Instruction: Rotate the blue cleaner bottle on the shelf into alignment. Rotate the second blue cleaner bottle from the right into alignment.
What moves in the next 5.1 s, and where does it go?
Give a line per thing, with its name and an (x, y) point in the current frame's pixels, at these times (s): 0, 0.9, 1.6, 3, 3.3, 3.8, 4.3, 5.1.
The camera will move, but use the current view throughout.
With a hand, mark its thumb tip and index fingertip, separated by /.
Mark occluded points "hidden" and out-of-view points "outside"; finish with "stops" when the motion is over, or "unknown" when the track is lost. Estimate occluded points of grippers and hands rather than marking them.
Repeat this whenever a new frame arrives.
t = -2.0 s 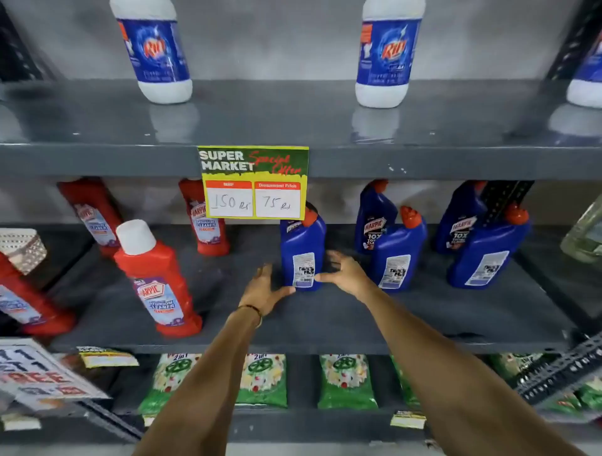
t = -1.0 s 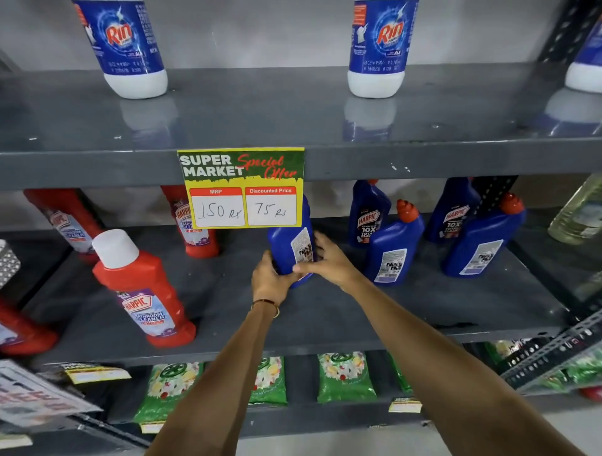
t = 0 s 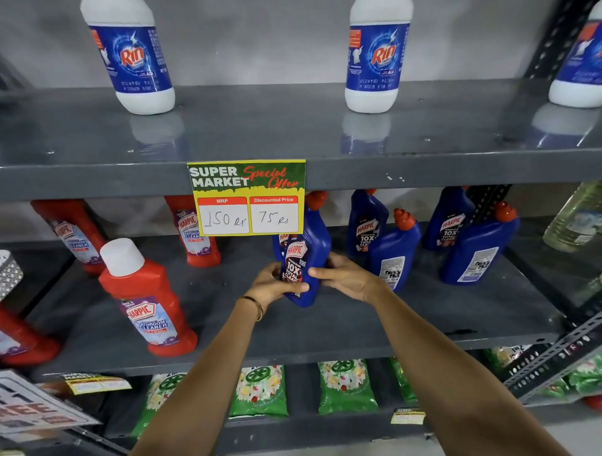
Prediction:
blue Harpic cleaner bottle: (305, 256) (292, 267) stops
blue Harpic cleaner bottle: (393, 254) (393, 254) (393, 254) (392, 245) (403, 245) (403, 247) (391, 248) (390, 259)
left hand: (308, 288)/(298, 268) (297, 297)/(275, 283) (321, 319)/(304, 308) (394, 275)/(374, 271) (404, 278)/(381, 263) (404, 282)/(393, 267) (392, 288)/(369, 269) (393, 292)/(367, 280)
right hand: (308, 275)/(300, 256) (306, 284)/(303, 262) (368, 304)/(373, 296) (390, 268)/(392, 242) (398, 265)/(394, 241) (413, 253)/(398, 238) (410, 256)/(399, 233) (410, 267)/(400, 246)

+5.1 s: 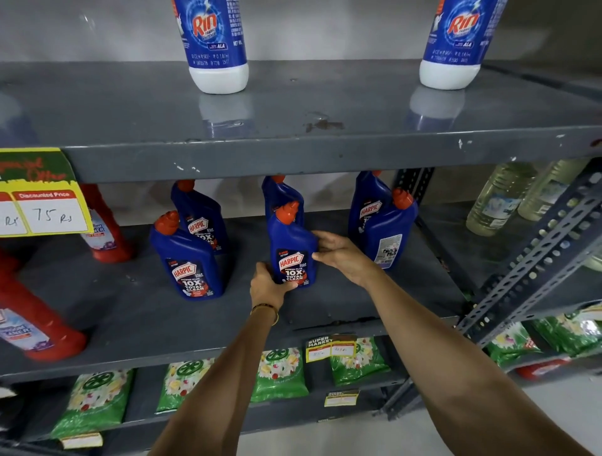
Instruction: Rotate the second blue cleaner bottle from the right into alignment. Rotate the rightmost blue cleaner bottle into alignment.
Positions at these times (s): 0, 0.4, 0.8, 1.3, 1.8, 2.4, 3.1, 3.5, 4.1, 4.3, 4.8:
blue Harpic cleaner bottle: (388, 233) (388, 233) (388, 233) (386, 233) (388, 225) (406, 227) (389, 225) (389, 231) (387, 234) (388, 234) (396, 246)
left hand: (299, 283)/(275, 271) (314, 299)/(290, 290) (363, 282)/(338, 271) (386, 268)/(366, 249) (391, 255)/(368, 240) (387, 260)/(388, 248) (390, 262)/(368, 249) (387, 265)/(368, 253) (381, 269)/(366, 260) (380, 268)/(368, 260) (385, 281)/(373, 273)
right hand: (311, 258)/(307, 236) (355, 263)/(361, 257) (399, 254)/(412, 248) (390, 249)/(395, 229) (395, 238)/(392, 218) (398, 244)/(394, 225) (408, 232)/(399, 217) (409, 239)/(401, 222) (397, 268)/(394, 255) (395, 265)/(392, 257) (403, 277)/(401, 268)

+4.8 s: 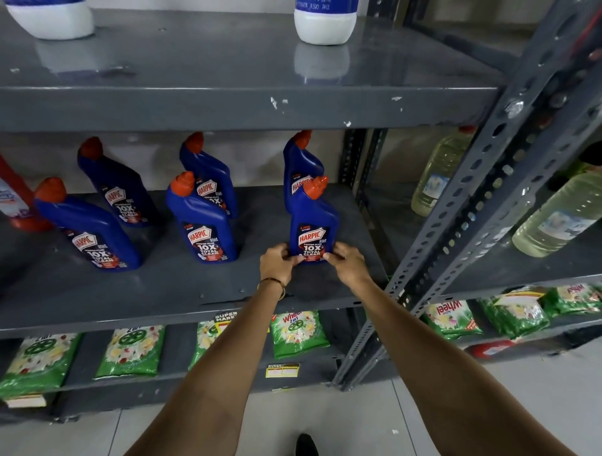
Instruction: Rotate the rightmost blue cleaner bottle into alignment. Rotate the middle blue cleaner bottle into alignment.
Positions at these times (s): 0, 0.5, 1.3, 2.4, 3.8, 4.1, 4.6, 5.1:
blue Harpic cleaner bottle: (201, 222) (201, 222) (201, 222) (201, 222) (191, 257) (190, 259) (194, 258) (197, 258)
blue Harpic cleaner bottle: (313, 224) (321, 247) (321, 251) stops
left hand: (303, 259)/(295, 251) (308, 282)/(297, 271) (304, 292)/(294, 280) (174, 267)/(164, 255) (180, 292)/(176, 280) (180, 295)/(177, 283) (182, 295)/(179, 282) (150, 302)/(150, 286)
right hand: (323, 255)/(325, 246) (331, 280)/(332, 270) (333, 292)/(337, 275) (219, 266)/(246, 253) (212, 289)/(220, 277) (213, 292)/(220, 278) (215, 291)/(222, 275) (210, 301)/(226, 292)

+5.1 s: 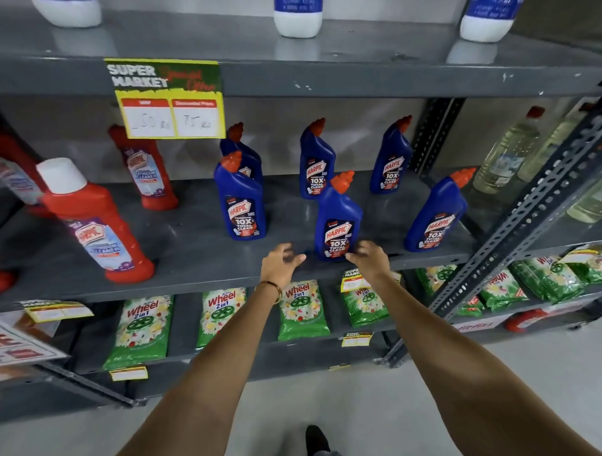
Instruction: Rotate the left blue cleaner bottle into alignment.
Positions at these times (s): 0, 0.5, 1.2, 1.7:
left hand: (304, 256)/(292, 246) (231, 255)/(221, 250) (236, 229)/(228, 222) (233, 242)/(226, 237)
right hand: (346, 257)/(353, 251) (287, 262)/(296, 258) (257, 232)/(264, 217) (255, 239)/(263, 229)

